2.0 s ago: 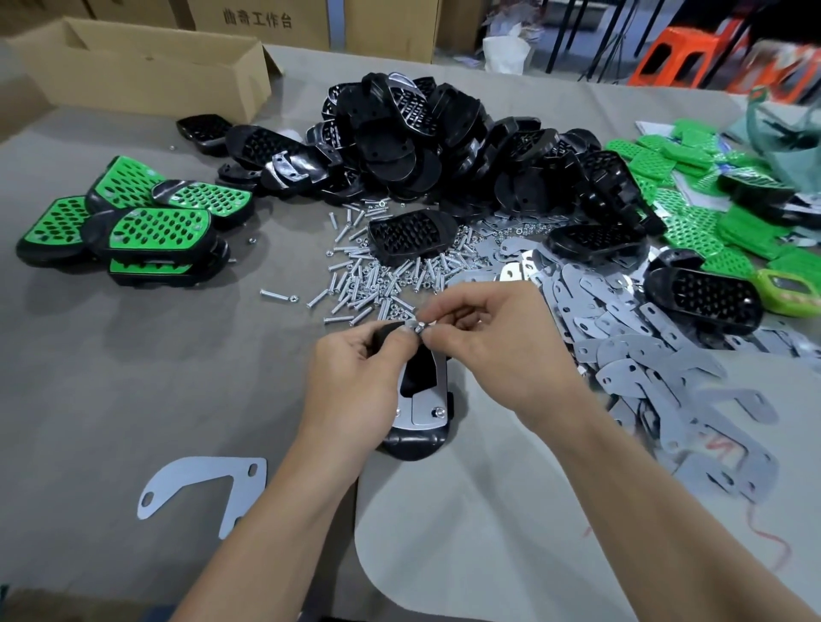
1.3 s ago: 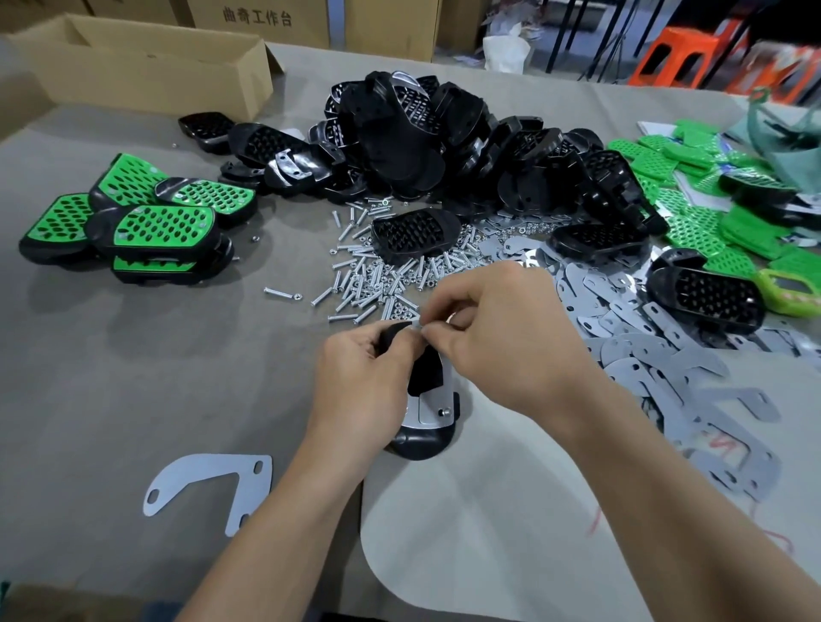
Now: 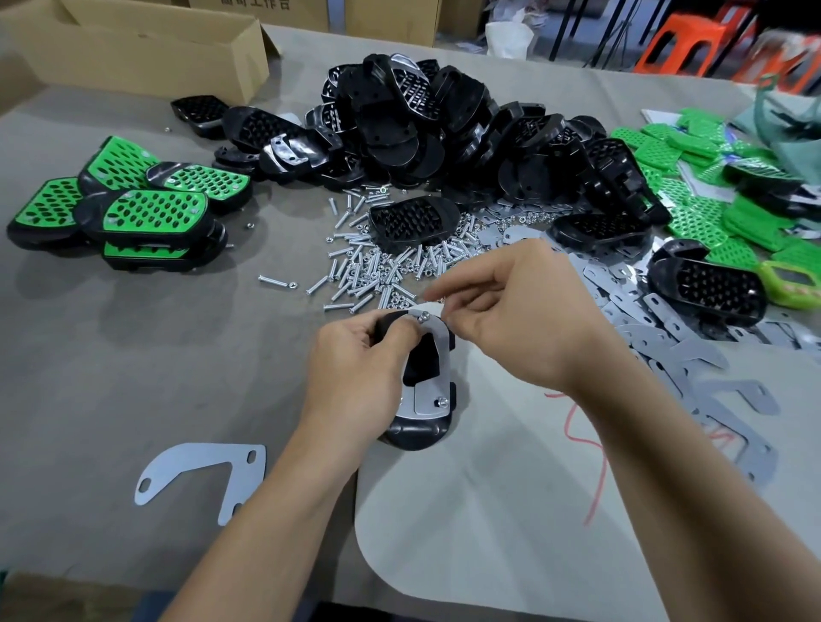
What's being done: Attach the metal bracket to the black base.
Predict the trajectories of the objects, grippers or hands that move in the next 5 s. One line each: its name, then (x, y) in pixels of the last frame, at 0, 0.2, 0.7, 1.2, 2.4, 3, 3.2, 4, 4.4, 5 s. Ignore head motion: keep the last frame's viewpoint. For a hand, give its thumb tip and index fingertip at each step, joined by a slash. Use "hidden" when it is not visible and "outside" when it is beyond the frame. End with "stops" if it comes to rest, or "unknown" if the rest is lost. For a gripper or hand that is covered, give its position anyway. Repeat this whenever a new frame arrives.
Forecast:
black pedal with green pad and metal brackets: (414, 377) (414, 378) (413, 376) (413, 377) (408, 388) (420, 363) (423, 363) (423, 312) stops
small metal nut: (422, 317) (420, 317) (419, 316) (418, 317) hidden hidden hidden hidden (453, 301) (462, 307)
left hand: (410, 324)/(406, 351) (410, 323)/(402, 350) (408, 321)/(411, 341) (408, 323)/(410, 343) (405, 343)/(423, 368) (415, 321)/(435, 288) (425, 322)/(440, 290) (417, 330)/(413, 256) (425, 336)/(422, 259) (424, 341)/(430, 260)
right hand: (465, 307)/(425, 306) (462, 325)/(435, 328) (444, 341)/(420, 318) (440, 348)/(414, 312) (429, 316)/(406, 328) (429, 300)/(453, 308) (438, 298)/(450, 318) (452, 304)/(448, 317) (458, 312)/(453, 321) (460, 313)/(453, 325)

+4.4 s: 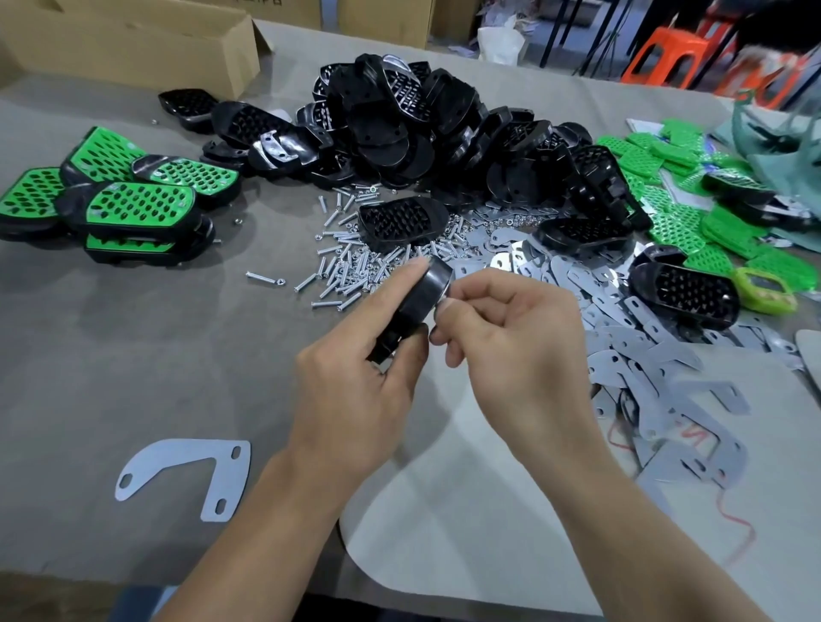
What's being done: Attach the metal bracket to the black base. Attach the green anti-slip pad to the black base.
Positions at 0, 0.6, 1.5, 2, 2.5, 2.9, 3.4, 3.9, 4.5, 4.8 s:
black pedal with green pad and metal brackets: (410, 310) (416, 313) (429, 313) (428, 315) (423, 312) (423, 329) (242, 289) (165, 294) (161, 286) (161, 286)
small metal nut: (440, 300) (449, 306) (457, 316) hidden hidden hidden hidden hidden hidden hidden
black plastic pedal base: (402, 222) (402, 222) (402, 222) (402, 222) (402, 222) (402, 222) (402, 222) (402, 222) (391, 226) (460, 256)
left hand: (412, 333)/(410, 258) (411, 338)/(418, 259) (415, 340)/(434, 273) (411, 343)/(438, 274) (423, 345)/(474, 332) (383, 298)/(397, 266) (188, 275)/(179, 228) (104, 270)/(73, 245) (332, 272)/(330, 225) (432, 266)/(449, 227)
right hand: (444, 310)/(439, 319) (447, 311)/(440, 323) (445, 326)/(446, 331) (445, 331)/(440, 341) (473, 313)/(427, 314) (457, 352)/(436, 316) (239, 326)/(235, 230) (252, 268)/(228, 215) (411, 262)/(381, 180) (470, 305)/(464, 185)

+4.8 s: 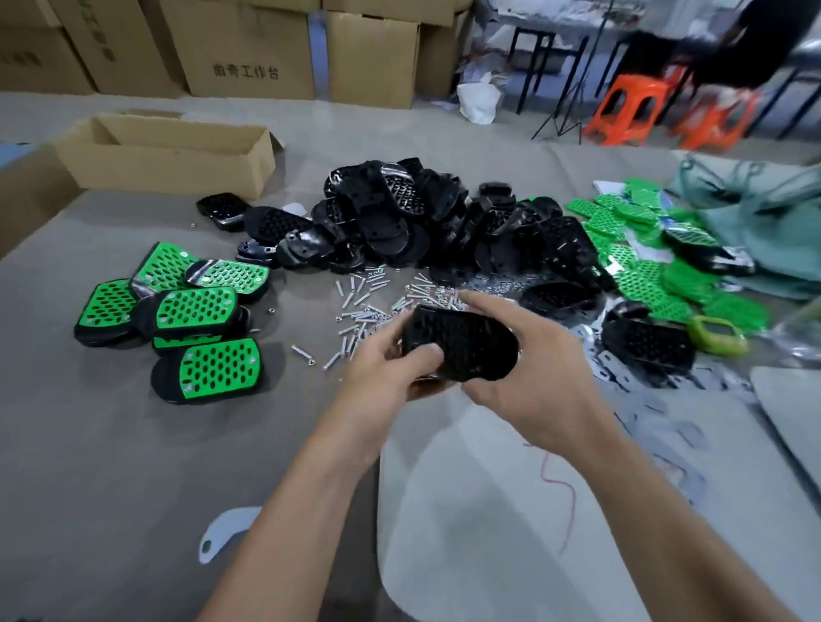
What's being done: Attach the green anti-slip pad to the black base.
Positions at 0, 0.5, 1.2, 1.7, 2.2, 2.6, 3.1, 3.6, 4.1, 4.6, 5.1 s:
black plastic pedal base: (459, 345) (556, 374) (540, 322) (540, 325) (529, 322) (524, 343) (496, 346) (488, 321) stops
green perforated anti-slip pad: hidden hidden hidden hidden (615, 273) (533, 340) (509, 343) (495, 315) (512, 338) (507, 332) (508, 323)
left hand: (438, 355)/(449, 322) (531, 347)/(536, 372) (516, 286)/(521, 317) (517, 284)/(523, 320) (511, 282)/(519, 314) (502, 292)/(500, 320) (468, 303)/(479, 330) (459, 290)/(467, 297) (448, 294)/(466, 307) (449, 292)/(477, 302) (448, 290)/(477, 302)
right hand: (471, 383)/(458, 293) (562, 416)/(566, 338) (645, 292)/(640, 275) (624, 302)/(615, 260) (634, 273)/(628, 253) (554, 330)/(548, 319) (526, 329)/(525, 319) (505, 304)/(518, 299) (515, 322)/(513, 304) (516, 320)/(516, 303) (523, 321)/(519, 297)

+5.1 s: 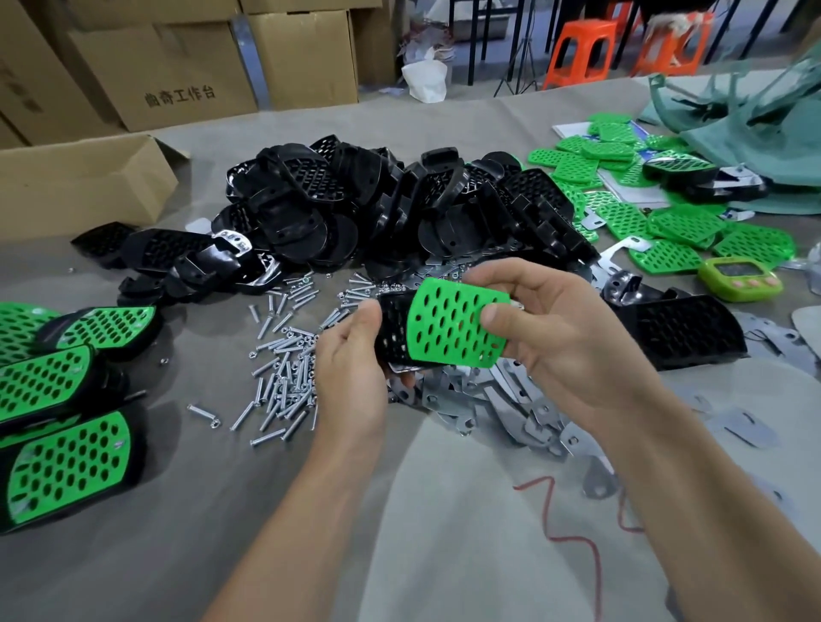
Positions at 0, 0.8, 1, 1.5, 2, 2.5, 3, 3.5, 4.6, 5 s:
black plastic pedal base: (423, 328) (438, 336) (440, 339) (442, 335) (425, 361) (423, 364) (439, 361) (443, 359) (431, 332) (428, 349)
green perforated anti-slip pad: (457, 323) (442, 336) (442, 339) (436, 335) (416, 365) (410, 367) (433, 362) (429, 359) (429, 349) (427, 367)
left hand: (367, 293)/(406, 303) (428, 319)/(436, 322) (437, 316)/(427, 334) (427, 310)/(443, 315) (398, 284)/(402, 343) (403, 282)/(407, 340) (415, 308)/(423, 337) (401, 310)/(399, 353) (415, 322)/(423, 295) (439, 328)/(422, 331)
right hand: (477, 316)/(465, 283) (455, 314)/(457, 286) (449, 320)/(455, 291) (453, 304)/(441, 304) (424, 335)/(424, 342) (433, 342)/(411, 338) (432, 333)/(435, 338) (459, 337)/(431, 328) (472, 324)/(454, 279) (465, 337)/(443, 293)

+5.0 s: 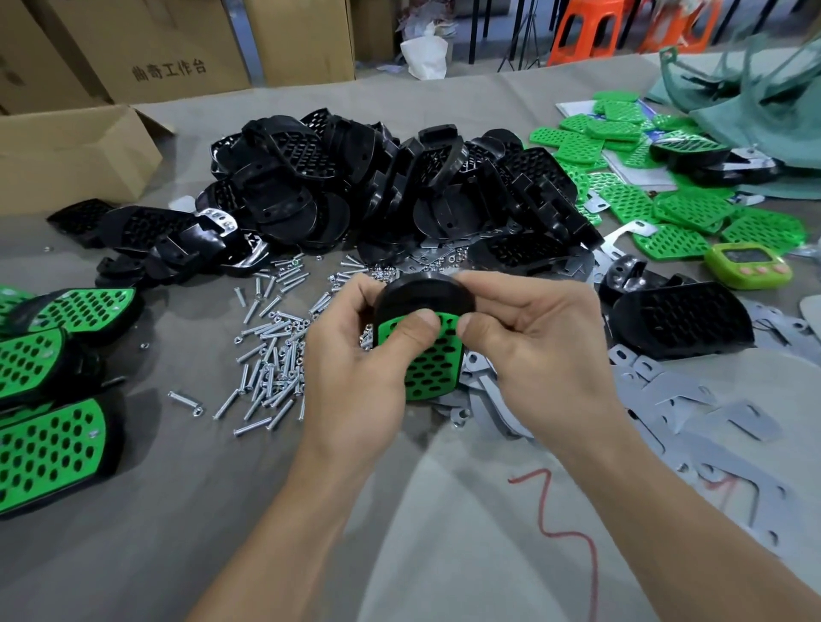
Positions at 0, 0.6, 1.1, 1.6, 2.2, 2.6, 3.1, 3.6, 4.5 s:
black plastic pedal base: (421, 336) (439, 304) (424, 300) (257, 268) (279, 287) (332, 301) (359, 306) (364, 308) (303, 292)
green perforated anti-slip pad: (419, 355) (440, 317) (424, 313) (253, 270) (270, 283) (334, 313) (361, 320) (364, 322) (306, 301)
silver screw: hidden hidden hidden hidden hidden (383, 278) (386, 282) (360, 273) (314, 258)
left hand: (434, 314)/(415, 316) (433, 362)/(429, 292) (433, 369)/(414, 289) (270, 298)/(278, 265) (275, 269)/(321, 261) (310, 277)/(324, 282) (350, 281)/(352, 265) (353, 274)/(363, 244) (292, 282)/(303, 269)
right hand: (461, 324)/(438, 276) (465, 321)/(454, 254) (457, 357)/(440, 254) (349, 350)/(333, 341) (375, 290)/(357, 288) (406, 291)/(386, 275) (399, 276)/(395, 275) (379, 282)/(364, 275) (382, 303)/(378, 323)

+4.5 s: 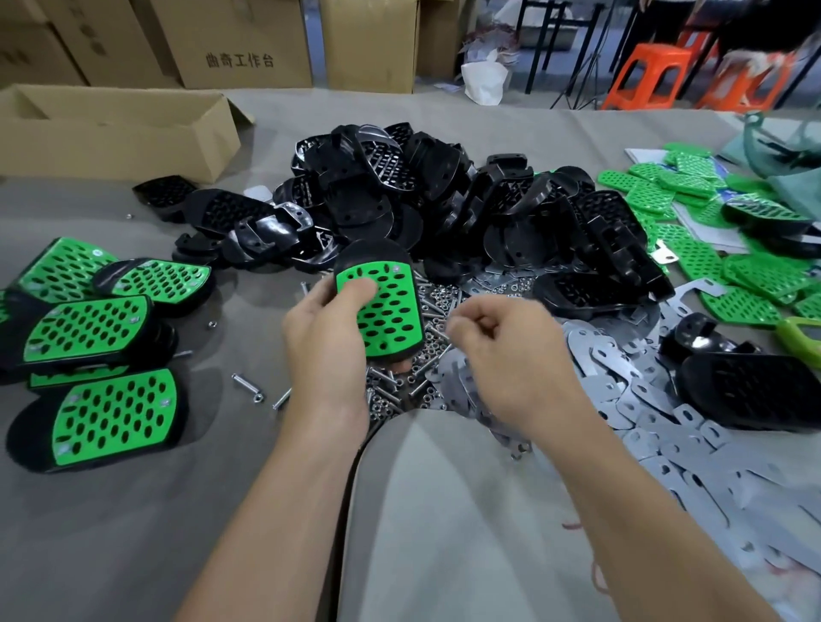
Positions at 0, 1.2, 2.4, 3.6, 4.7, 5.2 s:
black plastic pedal base: (380, 300) (451, 335) (375, 278) (413, 275) (422, 280) (420, 273)
green perforated anti-slip pad: (381, 309) (455, 345) (378, 283) (419, 289) (426, 293) (427, 285)
silver screw: (396, 269) hidden (382, 243) (430, 249) (442, 251) (434, 243)
silver screw: (439, 333) (463, 308) (341, 268) (393, 260) (396, 264) (390, 268)
left hand: (372, 289)/(384, 278) (458, 339)/(463, 311) (376, 303)/(373, 263) (418, 319)/(400, 246) (421, 311)/(407, 243) (427, 318)/(411, 251)
right hand: (453, 323)/(447, 342) (477, 313)/(470, 304) (412, 384)/(410, 392) (452, 339)/(461, 339) (444, 331)/(438, 291) (450, 324)/(451, 280)

